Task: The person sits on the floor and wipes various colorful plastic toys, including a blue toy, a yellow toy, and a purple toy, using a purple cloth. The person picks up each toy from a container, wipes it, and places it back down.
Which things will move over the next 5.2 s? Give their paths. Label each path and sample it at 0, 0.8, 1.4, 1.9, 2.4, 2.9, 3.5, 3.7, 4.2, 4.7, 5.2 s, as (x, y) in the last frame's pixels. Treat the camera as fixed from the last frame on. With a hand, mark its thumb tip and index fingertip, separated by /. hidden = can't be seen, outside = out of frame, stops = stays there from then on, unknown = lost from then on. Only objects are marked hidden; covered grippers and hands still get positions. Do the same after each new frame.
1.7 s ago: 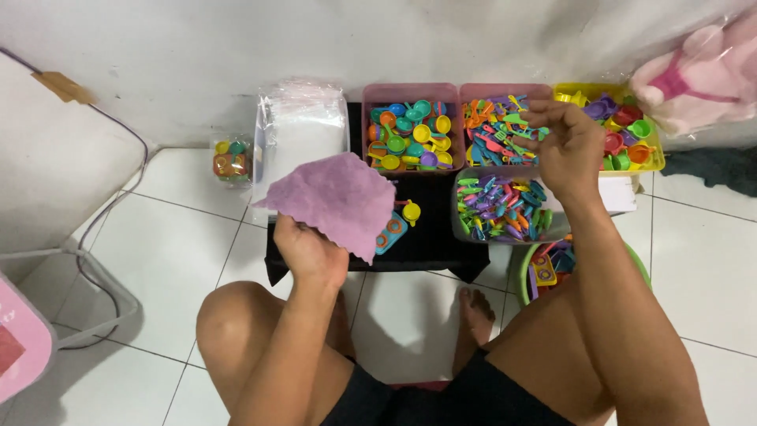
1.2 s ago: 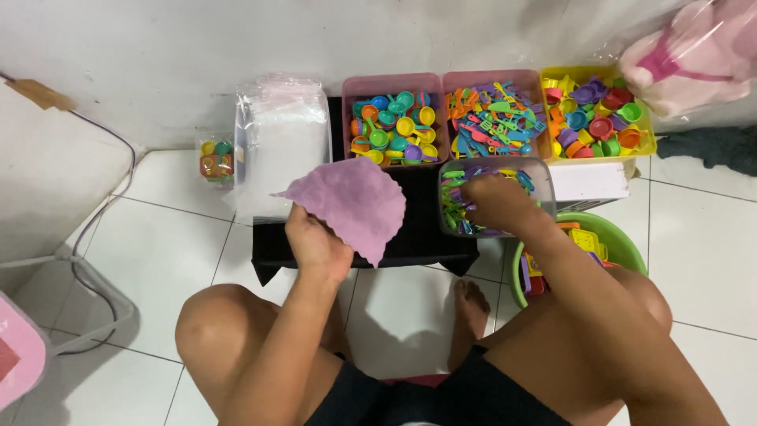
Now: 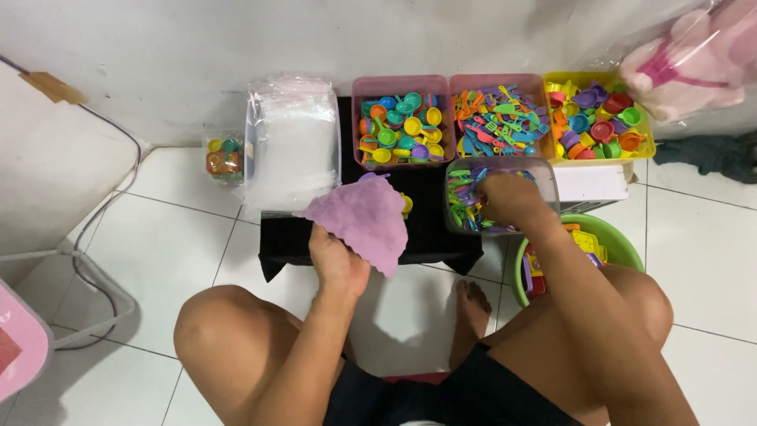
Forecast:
purple cloth: (362, 219) (334, 210) (335, 211) (334, 211) (335, 213) (361, 216) (386, 226) (383, 220) (383, 212) (381, 212) (381, 218)
small yellow toy utensil: hidden hidden hidden hidden hidden (482, 174) (386, 215) (382, 211) (379, 215) (378, 221) (378, 223)
left hand: (305, 211)/(322, 197) (284, 209)/(299, 192) (286, 211)/(301, 194) (286, 211)/(300, 194) (292, 211)/(307, 196) (318, 209)/(335, 197) (365, 214)/(379, 208) (364, 212)/(379, 207) (364, 207)/(382, 199) (358, 209)/(378, 196) (341, 201)/(376, 191)
right hand: (489, 210)/(485, 204) (505, 187)/(506, 176) (493, 208)/(490, 206) (488, 213)/(489, 203) (485, 207)/(487, 205) (486, 171)/(486, 167) (393, 230)/(388, 231) (388, 222)/(385, 227) (390, 222)/(379, 226) stops

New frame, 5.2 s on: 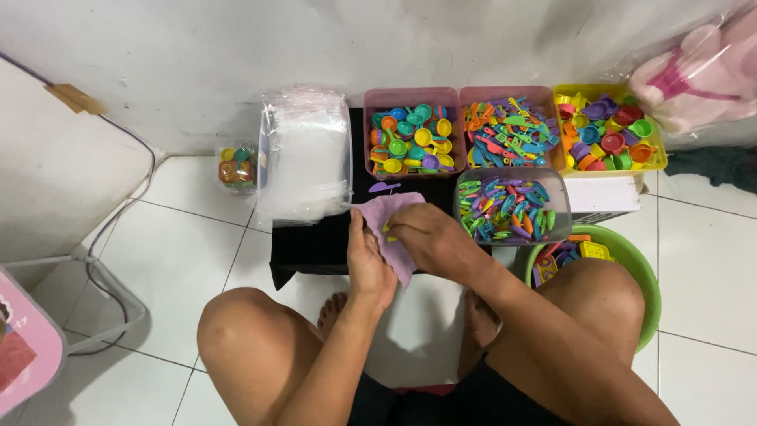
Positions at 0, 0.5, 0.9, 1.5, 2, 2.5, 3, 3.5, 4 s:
purple cloth: (390, 227) (390, 230) (391, 232) (359, 208) (350, 212) (364, 218) (376, 223) (386, 225) (428, 245)
small yellow toy utensil: (388, 232) (393, 221) (397, 218) (420, 184) (381, 220) stops
small blue toy utensil: hidden hidden hidden hidden hidden hidden hidden (511, 188) (424, 231)
left hand: (352, 210)/(386, 201) (358, 205)/(392, 198) (363, 206)/(390, 200) (318, 198)/(341, 188) (304, 199)/(329, 190) (313, 203)/(338, 196) (331, 203)/(352, 198) (344, 204)/(365, 203) (393, 219)/(413, 219)
right hand: (397, 230)/(388, 231) (398, 220)/(390, 221) (400, 217)/(392, 219) (422, 188)/(420, 180) (403, 211)/(395, 205) (532, 187)/(532, 187) (523, 220)/(520, 208) (529, 195)/(523, 181) (437, 242)/(433, 227)

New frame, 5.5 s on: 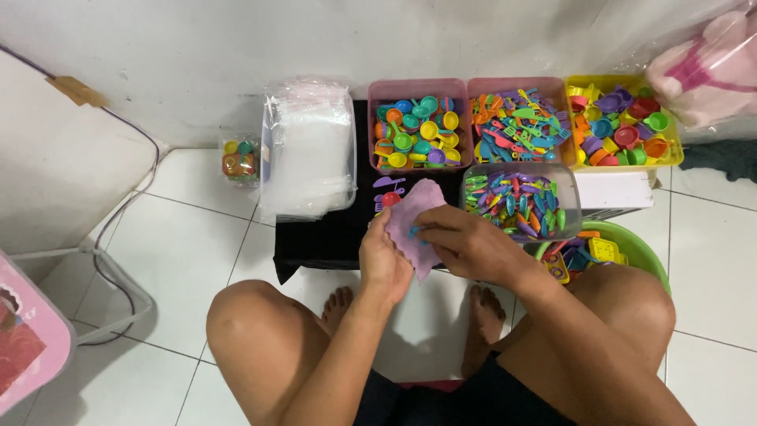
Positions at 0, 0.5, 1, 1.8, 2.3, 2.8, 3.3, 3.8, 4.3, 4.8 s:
purple cloth: (413, 225) (414, 228) (411, 222) (409, 221) (407, 222) (402, 222) (372, 206) (360, 208) (337, 240) (336, 239)
small blue toy utensil: (415, 232) (417, 217) (409, 224) (408, 220) (402, 222) (400, 222) (429, 193) (420, 229) stops
left hand: (384, 205)/(403, 204) (389, 206)/(407, 204) (387, 207)/(404, 203) (383, 209)/(399, 206) (383, 207)/(399, 203) (379, 210)/(396, 206) (339, 196)/(352, 192) (336, 196)/(345, 195) (325, 247)/(304, 211) (316, 235)/(320, 229)
right hand: (430, 239)/(418, 236) (429, 220)/(424, 224) (418, 230)/(417, 233) (422, 227)/(415, 224) (415, 230)/(407, 228) (407, 229)/(403, 229) (433, 194)/(432, 189) (425, 192)/(429, 195) (466, 169)/(468, 162) (506, 152)/(505, 144)

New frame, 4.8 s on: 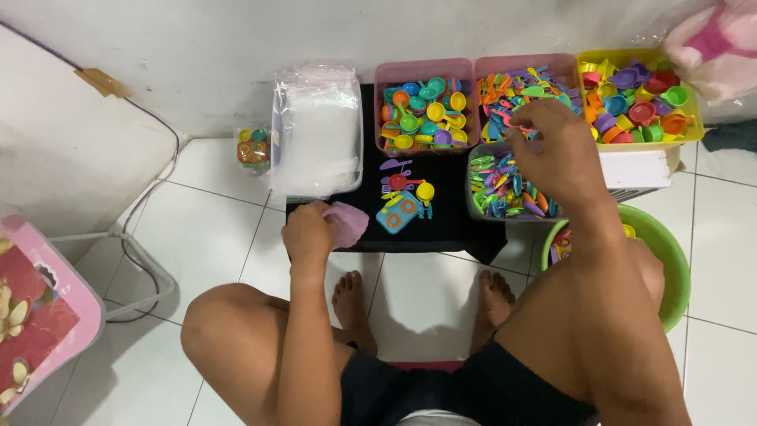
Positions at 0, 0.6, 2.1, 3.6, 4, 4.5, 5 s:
purple cloth: (345, 224) (324, 225) stops
clear plastic bag: hidden hidden hidden (406, 154) (427, 133) (442, 183) (439, 166)
left hand: (326, 219)/(330, 214) (503, 247)/(490, 235) (632, 338)/(620, 259) (344, 99)/(350, 93) (322, 98)/(288, 69) (445, 172)/(445, 155) (427, 144)/(426, 135)
right hand: (511, 130)/(510, 121) (544, 95)/(547, 91) (479, 88)/(481, 85) (458, 164)/(458, 156) (486, 129)/(484, 123) (466, 143)/(456, 134) (476, 111)/(472, 94)

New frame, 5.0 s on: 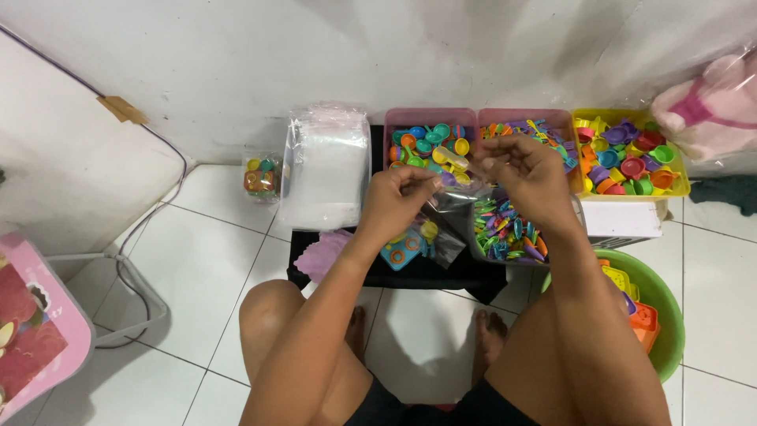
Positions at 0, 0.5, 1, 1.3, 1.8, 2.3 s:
clear plastic bag: (450, 207) (452, 160) (437, 177) (394, 164) (404, 151) (396, 151)
blue toy stove: (402, 247) (402, 247) (402, 247) (402, 247) (383, 246) (391, 222)
left hand: (439, 186)/(439, 178) (459, 192)/(455, 169) (429, 166)/(430, 158) (381, 144)/(384, 138) (384, 146)/(389, 140) (374, 138)/(380, 132)
right hand: (485, 160)/(482, 144) (447, 178)/(447, 168) (499, 145)/(461, 168) (425, 237)/(427, 231) (393, 250)/(373, 237) (394, 219)/(403, 201)

